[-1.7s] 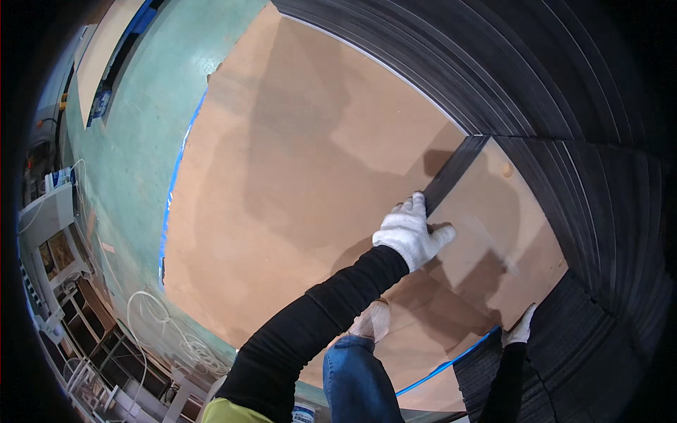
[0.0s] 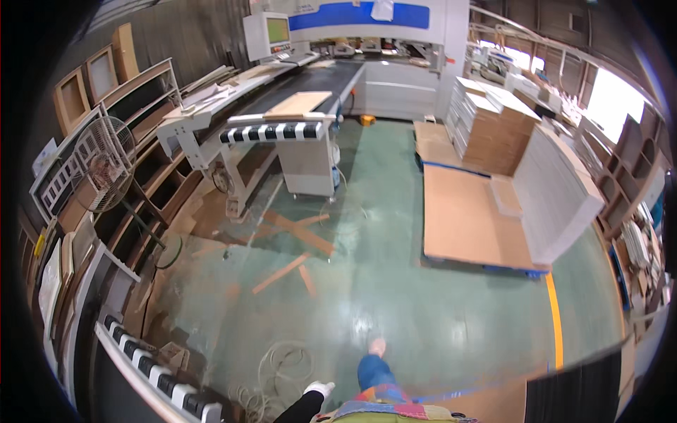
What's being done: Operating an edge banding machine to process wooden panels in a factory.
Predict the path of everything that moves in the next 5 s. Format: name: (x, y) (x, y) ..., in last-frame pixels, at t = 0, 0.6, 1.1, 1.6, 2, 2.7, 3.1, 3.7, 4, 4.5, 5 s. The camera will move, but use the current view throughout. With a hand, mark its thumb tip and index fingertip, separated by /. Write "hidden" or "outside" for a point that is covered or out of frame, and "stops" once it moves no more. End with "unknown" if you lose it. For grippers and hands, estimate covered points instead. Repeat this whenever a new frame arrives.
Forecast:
tan wooden panel with two hinge holes: hidden (322, 64) (322, 64) (322, 64) (322, 64) (323, 63) (322, 66) (347, 72) (351, 78) (331, 79) (306, 103)
left hand: (333, 386)/(322, 388) (351, 239)/(343, 250) (399, 123)/(394, 128) (357, 79)/(351, 76) (347, 74)/(344, 78) (323, 67)/(320, 70) (323, 69)/(322, 72) (359, 78)/(357, 81) (360, 78)/(355, 82) (337, 81)/(332, 84) (314, 113)/(311, 124)
right hand: (455, 416)/outside (413, 206)/(412, 212) (450, 191)/(452, 194) (418, 105)/(419, 107) (366, 68)/(365, 70) (333, 62)/(334, 61) (330, 63)/(332, 64) (347, 69)/(347, 71) (351, 72)/(350, 74) (334, 76)/(334, 80) (320, 95)/(317, 101)

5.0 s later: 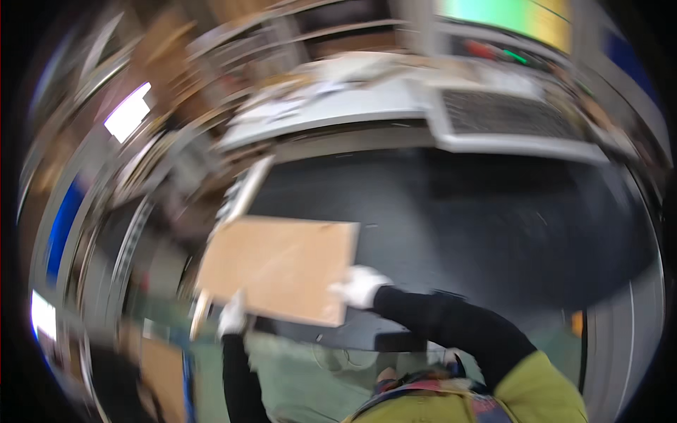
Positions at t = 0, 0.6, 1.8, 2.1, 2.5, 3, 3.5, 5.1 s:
tan wooden panel with one white face: hidden hidden hidden hidden hidden (655, 270) (645, 208) (640, 182)
left hand: (246, 297)/(242, 296) (364, 361)/(366, 355) outside outside outside (644, 301)/(640, 292) (631, 217)/(628, 218) (629, 199)/(627, 195)
right hand: (333, 289)/(339, 286) (416, 351)/(419, 342) unknown

